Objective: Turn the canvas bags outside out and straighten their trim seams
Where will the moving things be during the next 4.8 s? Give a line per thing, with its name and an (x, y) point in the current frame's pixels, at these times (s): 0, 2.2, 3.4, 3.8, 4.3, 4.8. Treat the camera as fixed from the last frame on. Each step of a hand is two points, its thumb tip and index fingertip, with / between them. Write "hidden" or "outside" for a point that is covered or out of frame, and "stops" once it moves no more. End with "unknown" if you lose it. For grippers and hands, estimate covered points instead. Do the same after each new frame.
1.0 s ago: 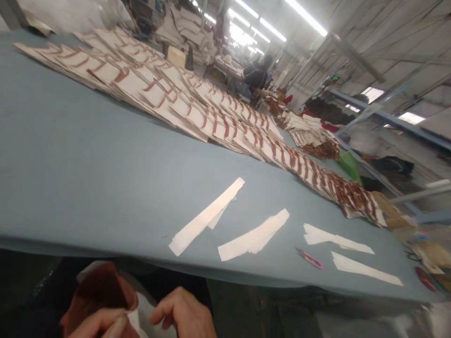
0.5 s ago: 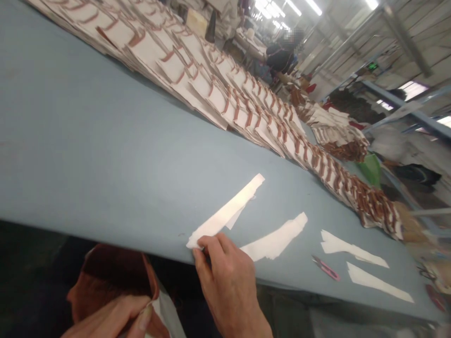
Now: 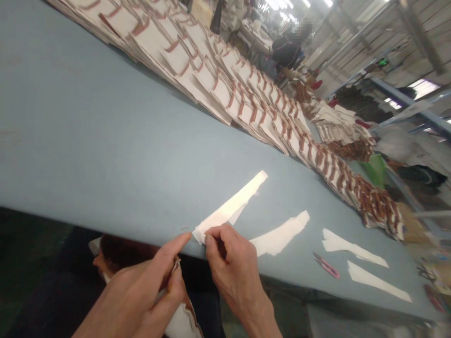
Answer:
cream canvas bag with brown trim: (141, 277) (168, 308) hidden hidden outside outside
white fabric strip: (231, 206) (293, 157) (183, 277) (166, 285) (166, 284) (162, 311)
left hand: (166, 266)/(190, 241) (184, 250)/(195, 225) outside unknown
right hand: (211, 235)/(205, 247) (347, 137)/(335, 146) unknown

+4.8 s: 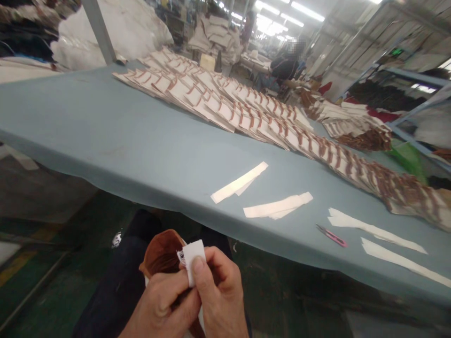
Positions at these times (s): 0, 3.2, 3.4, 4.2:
cream canvas bag with brown trim: (168, 266) hidden (157, 324) (162, 320)
white fabric strip: (195, 263) (178, 273) (175, 270) (183, 287)
right hand: (191, 254)/(184, 278) (166, 269)/(175, 288) (167, 272)/(171, 293) (175, 278)/(186, 284)

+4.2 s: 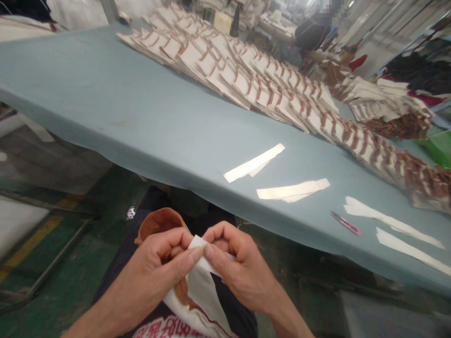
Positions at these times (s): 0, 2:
white fabric strip: (201, 255) (257, 270)
left hand: (215, 256)/(190, 270) (217, 292)/(209, 304)
right hand: (193, 247)/(202, 253) (311, 206)/(301, 206)

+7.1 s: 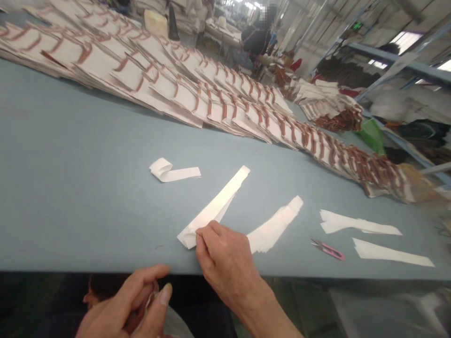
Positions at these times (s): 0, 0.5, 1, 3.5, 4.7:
white fabric strip: (215, 207) (213, 212) (211, 210) (319, 281) hidden
right hand: (202, 236)/(197, 248) (185, 249)/(188, 249) (176, 254)/(184, 258) (288, 191)/(309, 249) outside

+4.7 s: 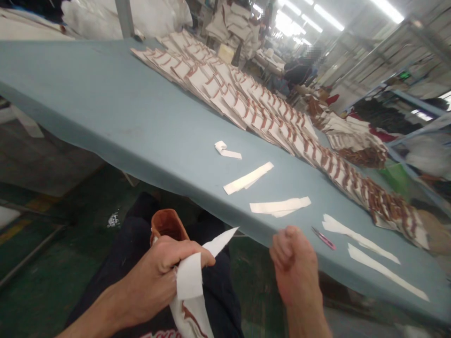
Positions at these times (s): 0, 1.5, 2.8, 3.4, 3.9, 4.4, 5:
cream canvas bag with brown trim: (182, 286) (155, 270) (171, 258) (176, 256) (173, 255) (173, 249) (172, 245)
white fabric strip: (197, 266) (174, 261) (191, 261) (195, 260) (198, 261) stops
left hand: (206, 258)/(212, 279) (146, 267)/(136, 296) (188, 244)/(173, 276) (188, 242)/(173, 274) (188, 242)/(182, 271) (188, 256)/(185, 272) (184, 254)/(189, 269)
right hand: (280, 228)/(280, 240) (174, 250)/(174, 266) (189, 254)/(188, 267) (192, 252)/(189, 264) stops

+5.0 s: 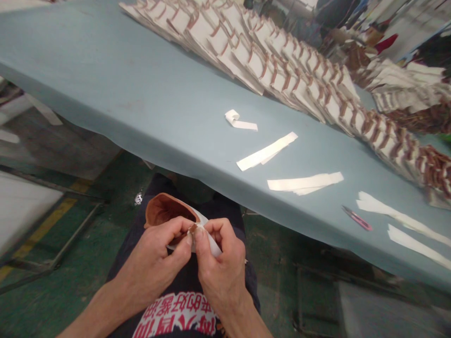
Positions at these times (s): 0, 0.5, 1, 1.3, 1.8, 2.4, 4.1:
cream canvas bag with brown trim: (180, 223) (177, 224) (182, 230) (183, 231) (178, 233) (180, 244) (194, 237)
white fabric strip: (210, 242) (210, 249) (203, 263) (206, 265) (193, 263) (201, 296) (189, 282)
left hand: (193, 233)/(200, 246) (187, 235)/(196, 253) (187, 236)/(196, 252) (186, 241)/(194, 260) (190, 234)/(191, 251) (185, 241)/(194, 264) (185, 232)/(192, 237)
right hand: (200, 227)/(199, 239) (201, 235)/(196, 243) (194, 239)/(204, 248) (194, 239)/(205, 246) (196, 230)/(202, 238) (201, 248)/(197, 222) (200, 250)/(216, 251)

